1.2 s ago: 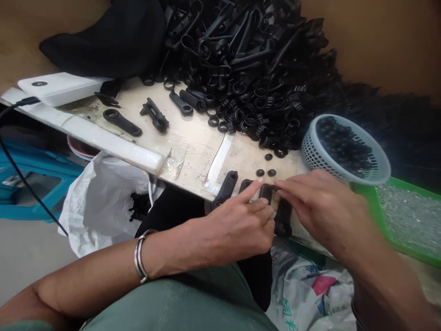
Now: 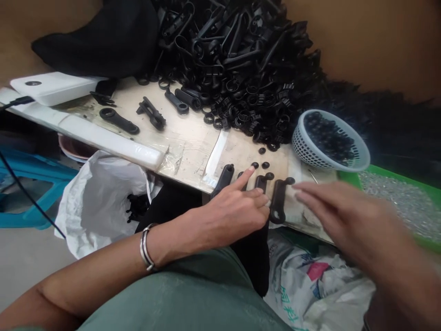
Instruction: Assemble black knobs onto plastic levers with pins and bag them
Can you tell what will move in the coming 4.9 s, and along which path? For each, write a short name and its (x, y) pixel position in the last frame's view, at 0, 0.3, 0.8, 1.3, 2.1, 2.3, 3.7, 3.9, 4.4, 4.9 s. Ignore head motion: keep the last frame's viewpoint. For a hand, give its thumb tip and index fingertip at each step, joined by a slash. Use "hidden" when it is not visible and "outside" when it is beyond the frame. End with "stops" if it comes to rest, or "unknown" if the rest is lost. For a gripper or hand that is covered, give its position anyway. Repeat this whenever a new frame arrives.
small black knob: (265, 165) (265, 165) (265, 165) (265, 165) (270, 177) (264, 179) (250, 176) (250, 176) (250, 176) hidden
small black knob: (255, 165) (255, 165) (255, 165) (255, 165) (255, 165) (255, 165) (255, 165) (255, 165) (267, 163) (244, 167)
left hand: (255, 210)/(262, 212) (260, 214)/(262, 212) (259, 212)/(262, 212) (249, 217)/(254, 206) (234, 207)/(243, 204) (232, 207)/(241, 206) (233, 209)/(241, 209) (236, 221)/(245, 204) (218, 202)/(231, 198) (218, 202)/(227, 203)
right hand: (296, 199)/(290, 188) (273, 224)/(275, 200) (289, 235)/(285, 209) (274, 168)/(269, 162) (266, 182)/(268, 170) (262, 178)/(262, 171) (272, 165)/(268, 168) (258, 165)/(255, 163) (269, 166)/(262, 156) (246, 168)/(241, 164)

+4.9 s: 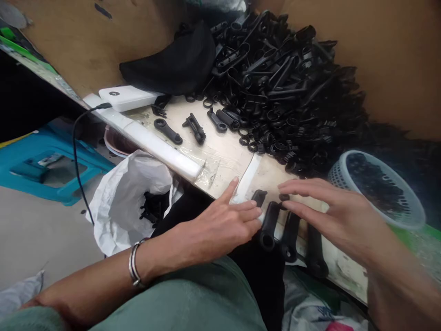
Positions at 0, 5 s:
small black knob: (284, 197) (268, 189)
left hand: (248, 225)/(256, 228) (329, 279)/(336, 268)

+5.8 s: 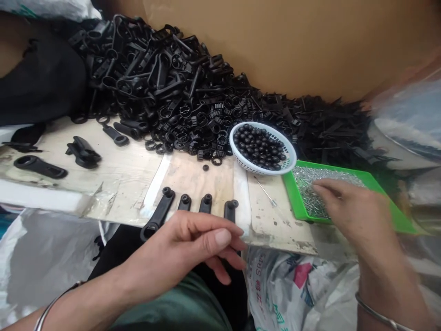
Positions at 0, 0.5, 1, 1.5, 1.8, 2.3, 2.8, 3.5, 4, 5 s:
small metal pins: (314, 185) (220, 232) (209, 236) (188, 246) (180, 258) (190, 257) (188, 255) (187, 245) (189, 241) (186, 238)
left hand: (231, 233)/(250, 240) (209, 211)/(240, 215) (203, 213)/(233, 214) (194, 233)/(206, 229) (189, 240)/(201, 239) (196, 245)/(206, 245) (195, 243)/(206, 241) (190, 233)/(202, 231) (191, 231)/(203, 229) (191, 230)/(210, 223)
right hand: (316, 185)/(313, 187) (231, 233)/(205, 222) (222, 235)/(200, 226) (243, 208)/(253, 195) (239, 235)/(230, 223) (223, 272)/(208, 257) (249, 223)/(251, 210) (233, 208)/(239, 205) (226, 217)/(227, 207) (193, 230)/(194, 231)

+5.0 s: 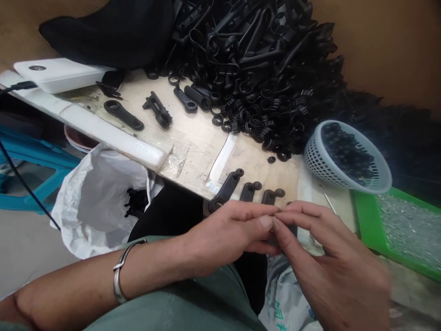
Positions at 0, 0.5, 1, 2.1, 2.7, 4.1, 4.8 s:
small metal pins: (264, 223) (262, 221) (258, 218) (247, 219) hidden (235, 209) (242, 172)
left hand: (280, 219)/(299, 218) (268, 207)/(273, 204) (259, 204)/(270, 201) (256, 204)/(263, 201) (237, 199)/(247, 195) (222, 175)/(246, 192) (213, 178)/(232, 188)
right hand: (284, 220)/(281, 221) (296, 192)/(300, 191) (292, 194)/(291, 189) (257, 224)/(251, 221) (274, 192)/(272, 185) (243, 207)/(235, 202) (247, 170)/(247, 169)

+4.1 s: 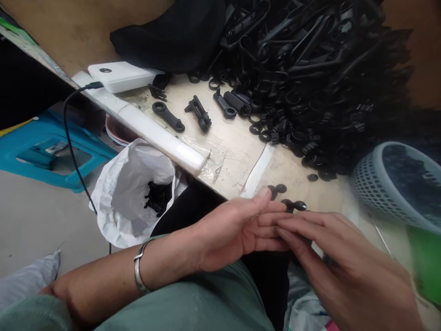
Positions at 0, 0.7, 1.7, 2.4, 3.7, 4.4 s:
small metal pins: (278, 226) (285, 187) hidden hidden (284, 185) (284, 185)
left hand: (266, 188)/(293, 210) (256, 189)/(276, 203) outside (388, 306)/(374, 301) (307, 259)/(311, 259) (306, 255)/(312, 253)
right hand: (292, 227)/(283, 220) (295, 186)/(294, 185) (434, 324)/(436, 309) (412, 311)/(424, 293) (326, 217)/(324, 213) (326, 216)/(326, 219)

